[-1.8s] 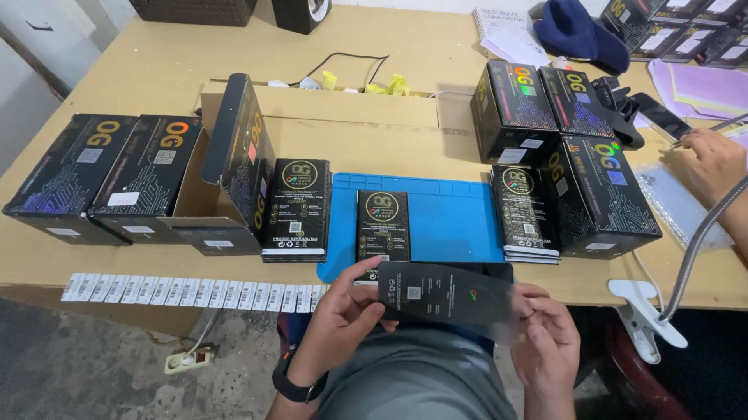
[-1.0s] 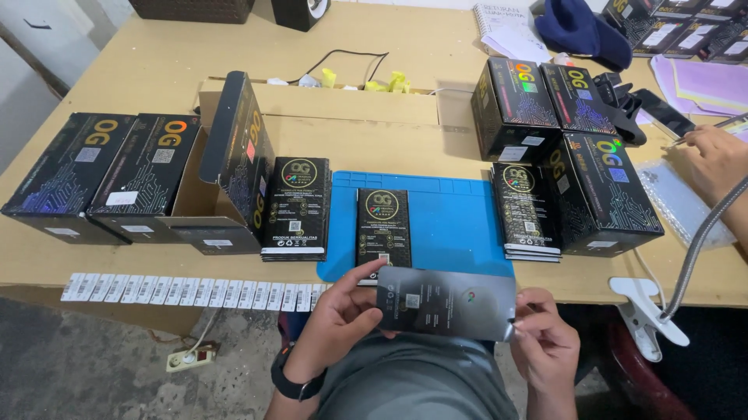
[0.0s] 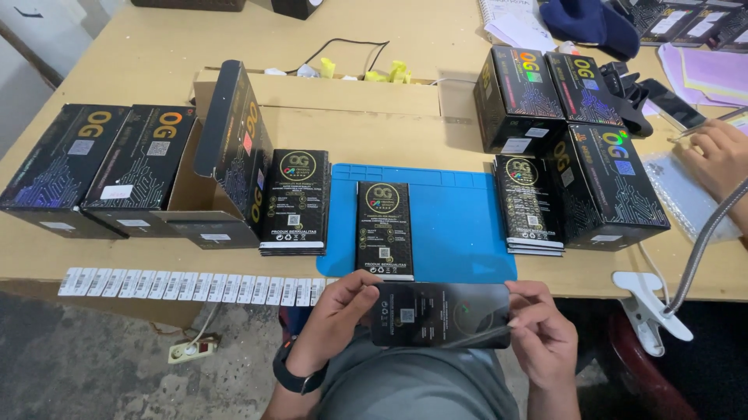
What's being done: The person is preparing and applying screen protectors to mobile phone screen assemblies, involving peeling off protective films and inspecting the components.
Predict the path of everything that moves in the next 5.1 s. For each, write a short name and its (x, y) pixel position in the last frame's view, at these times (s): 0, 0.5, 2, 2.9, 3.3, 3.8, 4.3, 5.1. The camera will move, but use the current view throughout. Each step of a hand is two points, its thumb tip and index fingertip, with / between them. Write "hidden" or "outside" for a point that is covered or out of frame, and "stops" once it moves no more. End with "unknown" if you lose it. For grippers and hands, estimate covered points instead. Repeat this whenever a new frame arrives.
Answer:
phone screen with black printed film: (441, 315) (443, 309) (452, 299) (447, 262) stops
left hand: (373, 288)/(386, 293) (375, 289)/(390, 288) (389, 299)/(397, 288) (421, 314)/(424, 284) (421, 318)/(423, 286) (423, 320)/(420, 285) (430, 326)/(426, 288) (428, 319)/(424, 279)
right hand: (517, 324)/(513, 327) (518, 306)/(514, 310) (541, 307)/(540, 308) (442, 348)/(433, 279) (512, 283)/(518, 229) (456, 308)/(441, 276) (458, 299)/(447, 278) (447, 305)/(442, 275)

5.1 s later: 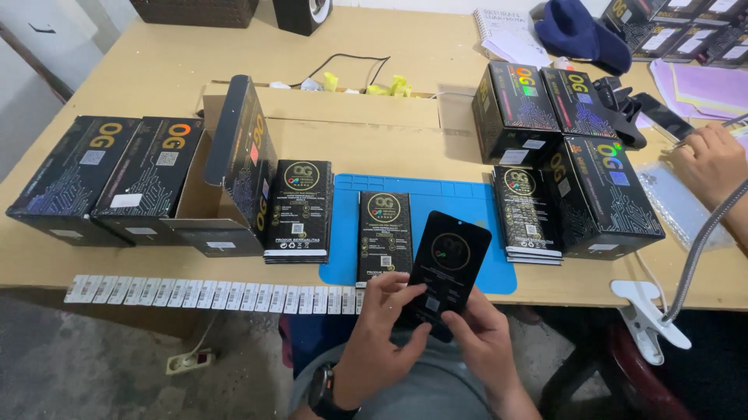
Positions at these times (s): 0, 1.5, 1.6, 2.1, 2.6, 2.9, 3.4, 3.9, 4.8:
phone screen with black printed film: (444, 274) (442, 259) (433, 255) (392, 251) (395, 253) (404, 257) (433, 270) (433, 273) (445, 280)
small white barcode sticker: hidden hidden hidden (445, 300) (446, 297) (466, 305) (426, 278) (428, 278) hidden
left hand: (428, 325)/(424, 286) (434, 317)/(428, 259) (430, 310)/(423, 256) (399, 314)/(395, 252) (397, 321)/(392, 251) (404, 323)/(401, 255) (414, 335)/(422, 278) (413, 334)/(420, 277) (420, 339)/(417, 280)
right hand: (447, 312)/(442, 283) (432, 313)/(427, 279) (426, 322)/(431, 275) (458, 376)/(439, 347) (469, 332)/(449, 305) (498, 335)/(484, 324) (421, 279)/(452, 300) (419, 278)/(452, 300) (430, 274)/(498, 217)

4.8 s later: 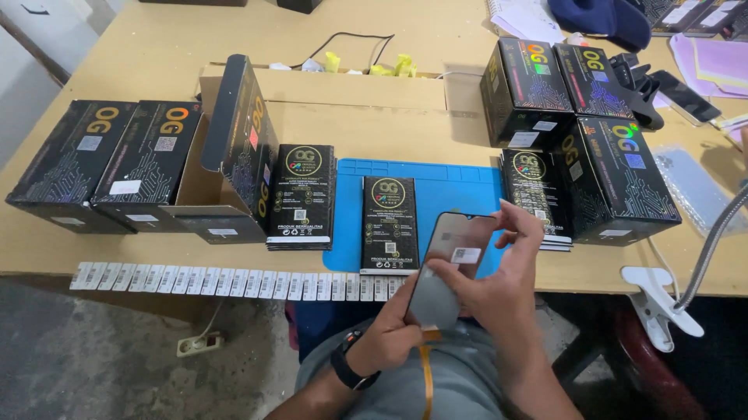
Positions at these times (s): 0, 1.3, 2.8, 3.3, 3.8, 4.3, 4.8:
phone screen with black printed film: (450, 268) (444, 258) (512, 281) (547, 280) (609, 274) (590, 272) (591, 274)
black OG packaging sleeve: (389, 224) (389, 224) (407, 229) (427, 244) (451, 298) (453, 308) (443, 302)
left hand: (423, 328)/(421, 269) (431, 311)/(439, 265) (407, 277)/(418, 247) (421, 283)/(407, 214) (426, 331)/(439, 262) (425, 335)/(447, 274) (419, 325)/(443, 284)
right hand: (434, 263)/(506, 204) (545, 325)/(483, 299) (520, 307)/(518, 280) (550, 309)/(556, 281) (606, 310)/(613, 276) (590, 306)/(597, 273) (591, 308)/(598, 269)

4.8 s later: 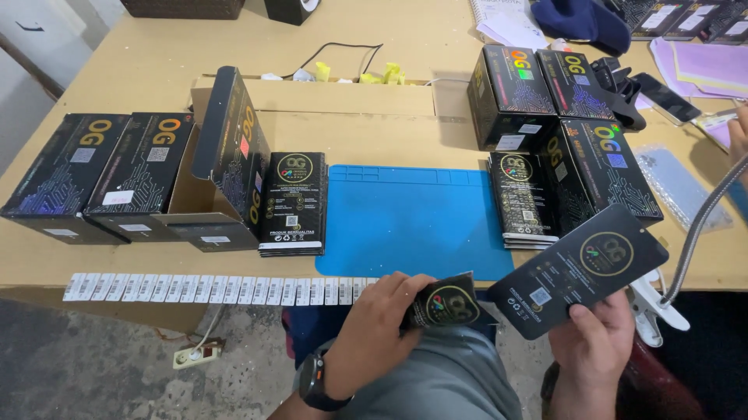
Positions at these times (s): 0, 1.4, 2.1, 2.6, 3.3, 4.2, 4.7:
phone screen with black printed film: (579, 272) (504, 284) hidden hidden hidden hidden hidden
black OG packaging sleeve: (435, 303) (459, 302) (488, 237) (531, 198) (529, 191) stops
black OG packaging sleeve: (293, 199) (293, 199) (293, 199) (293, 199) (293, 199) (298, 205) (309, 220)
left hand: (412, 326)/(434, 285) (458, 347)/(438, 259) (451, 316)/(433, 249) (435, 310)/(432, 257) (311, 265)/(311, 234) (295, 259)/(309, 241) (311, 271)/(314, 255)
right hand: (580, 305)/(586, 267) (499, 316)/(506, 268) (515, 293)/(529, 254) (535, 250)/(544, 223) (542, 241)/(547, 220) stops

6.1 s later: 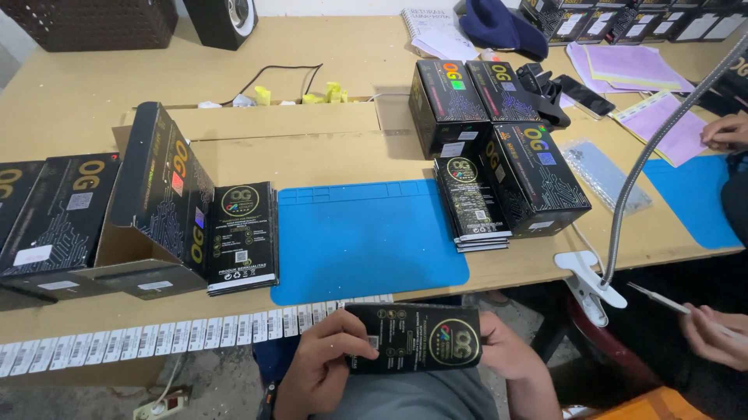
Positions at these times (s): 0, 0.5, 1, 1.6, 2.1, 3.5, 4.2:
black OG packaging sleeve: (411, 338) (330, 247) (325, 234) (311, 245) stops
phone screen with silver back and orange cable: hidden (524, 260) (489, 273) (446, 343) (373, 280) (340, 263) (364, 271)
left hand: (344, 347)/(374, 356) (313, 322)/(335, 291) (346, 297)/(352, 261) (411, 353)/(435, 340) (353, 341)/(350, 266) (345, 331)/(320, 253) (381, 334)/(345, 271)
right hand: (452, 349)/(435, 346) (558, 287)/(539, 290) (529, 292)/(513, 304) (473, 317)/(480, 331) (438, 344)/(420, 348) outside/(369, 416) (389, 354)/(378, 328)

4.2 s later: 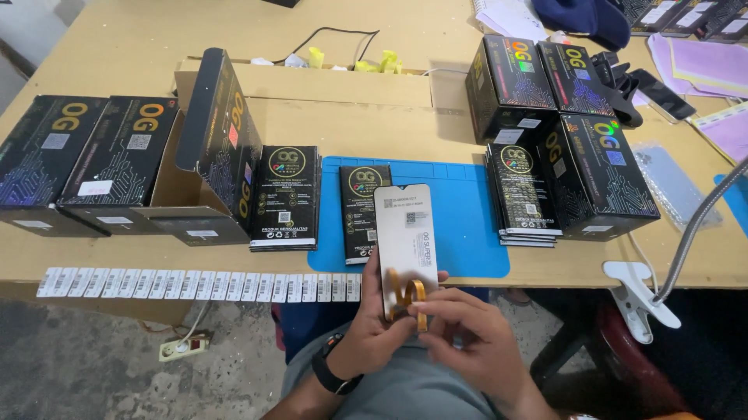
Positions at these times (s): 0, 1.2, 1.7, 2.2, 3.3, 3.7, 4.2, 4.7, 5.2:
phone screen with silver back and orange cable: (406, 249) (404, 246) (403, 248) (400, 244) (433, 284) (468, 323) (490, 352) (481, 330) (458, 275)
left hand: (416, 314)/(385, 245) (406, 291)/(388, 244) (405, 295)/(389, 244) (409, 292)/(387, 240) (425, 338)/(426, 269) (436, 366)/(461, 304) (445, 391)/(481, 332) (439, 366)/(464, 299) (434, 322)/(435, 266)
right hand: (422, 335)/(415, 307) (398, 312)/(433, 250) (410, 313)/(441, 256) (403, 319)/(436, 255) (461, 330)/(461, 332) (524, 306)/(522, 306) (537, 298)/(509, 303) (561, 302)/(524, 278) (470, 287)/(519, 237)

